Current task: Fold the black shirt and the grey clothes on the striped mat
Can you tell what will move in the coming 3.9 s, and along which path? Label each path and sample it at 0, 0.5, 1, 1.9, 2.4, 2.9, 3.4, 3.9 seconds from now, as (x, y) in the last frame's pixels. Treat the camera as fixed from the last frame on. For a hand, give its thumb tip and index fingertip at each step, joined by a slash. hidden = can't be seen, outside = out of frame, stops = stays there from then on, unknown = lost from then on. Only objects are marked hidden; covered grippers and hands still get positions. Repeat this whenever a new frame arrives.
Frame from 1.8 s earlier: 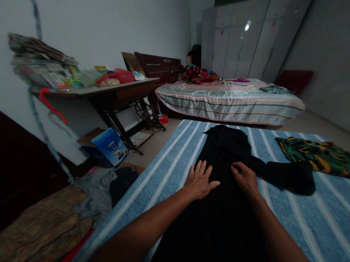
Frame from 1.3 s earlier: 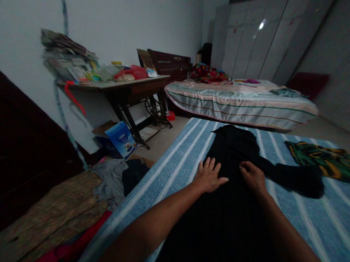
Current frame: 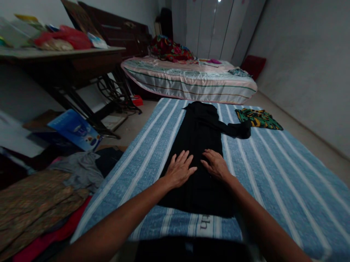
left hand: (195, 168)/(193, 157) (195, 177)/(194, 165) (196, 199)/(191, 184) (189, 189)/(185, 197) (186, 193)/(186, 196) (182, 195)/(186, 191) unknown
right hand: (202, 161)/(202, 155) (203, 161)/(202, 155) (204, 161)/(202, 156) (204, 160)/(202, 156) (204, 160)/(202, 156) (203, 160)/(201, 156) (203, 161)/(199, 155) (233, 131)/(229, 132)

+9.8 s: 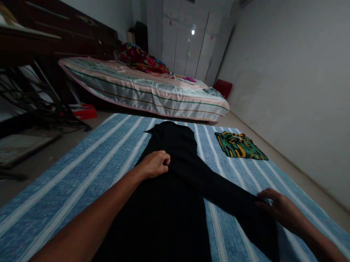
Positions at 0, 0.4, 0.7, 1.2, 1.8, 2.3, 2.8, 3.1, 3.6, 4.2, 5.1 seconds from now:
left hand: (164, 169)/(166, 169) (166, 168)/(167, 167) (166, 167)/(167, 167) (165, 168)/(167, 169) (165, 170)/(167, 170) (164, 169)/(165, 169) (162, 171)/(165, 172) (162, 172)/(166, 174) (164, 159)/(166, 161) (157, 149)/(159, 149) (157, 152)/(158, 151)
right hand: (256, 201)/(256, 199) (258, 229)/(255, 224) (261, 222)/(256, 220) (265, 218)/(263, 226) (296, 234)/(286, 230) (276, 249)/(271, 259) (234, 227)/(233, 203) (239, 226)/(238, 203) (226, 221)/(224, 198) (194, 171)/(193, 167) (157, 129)/(159, 131)

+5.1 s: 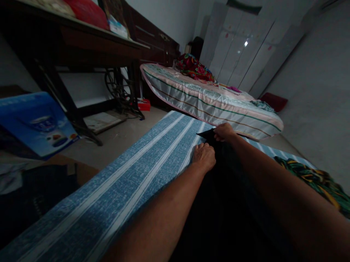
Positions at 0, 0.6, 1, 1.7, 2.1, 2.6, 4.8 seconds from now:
black shirt: (220, 195) (219, 193) (217, 193) (216, 192) (213, 190) (218, 191) (215, 193)
left hand: (211, 154)/(211, 154) (219, 154)/(215, 151) (218, 154)/(214, 148) (214, 145)/(214, 144) (216, 144)/(215, 138) (218, 141)/(213, 138) (229, 152)/(225, 148)
right hand: (211, 130)/(212, 133) (214, 134)/(213, 135) (216, 140)/(212, 136) (220, 139)/(216, 136) (225, 141)/(223, 141) (321, 234)/(314, 222) unknown

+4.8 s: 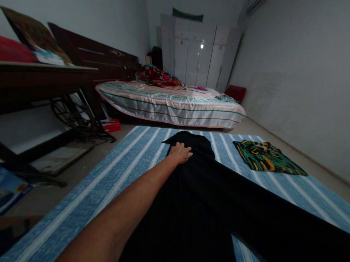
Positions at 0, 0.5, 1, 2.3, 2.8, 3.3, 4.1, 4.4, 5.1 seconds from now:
black shirt: (187, 196) (188, 196) (189, 196) (194, 203) (196, 200) (191, 214) outside outside (185, 239)
left hand: (192, 154)/(190, 151) (191, 152)/(188, 149) (188, 146)/(185, 148) unknown

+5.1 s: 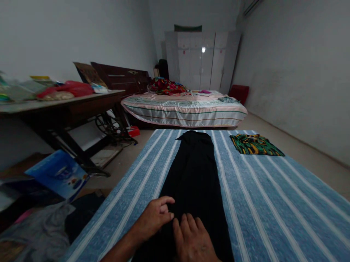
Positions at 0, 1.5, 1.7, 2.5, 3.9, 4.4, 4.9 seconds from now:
black shirt: (192, 181) (193, 176) stops
left hand: (174, 216)/(176, 205) (198, 155)/(193, 156) (196, 156)/(193, 154) (193, 152)/(192, 151) (190, 173)/(188, 164) (189, 172)/(187, 164) (187, 173)/(187, 165)
right hand: (176, 244)/(174, 221) (206, 197)/(204, 206) (199, 205)/(191, 209) unknown

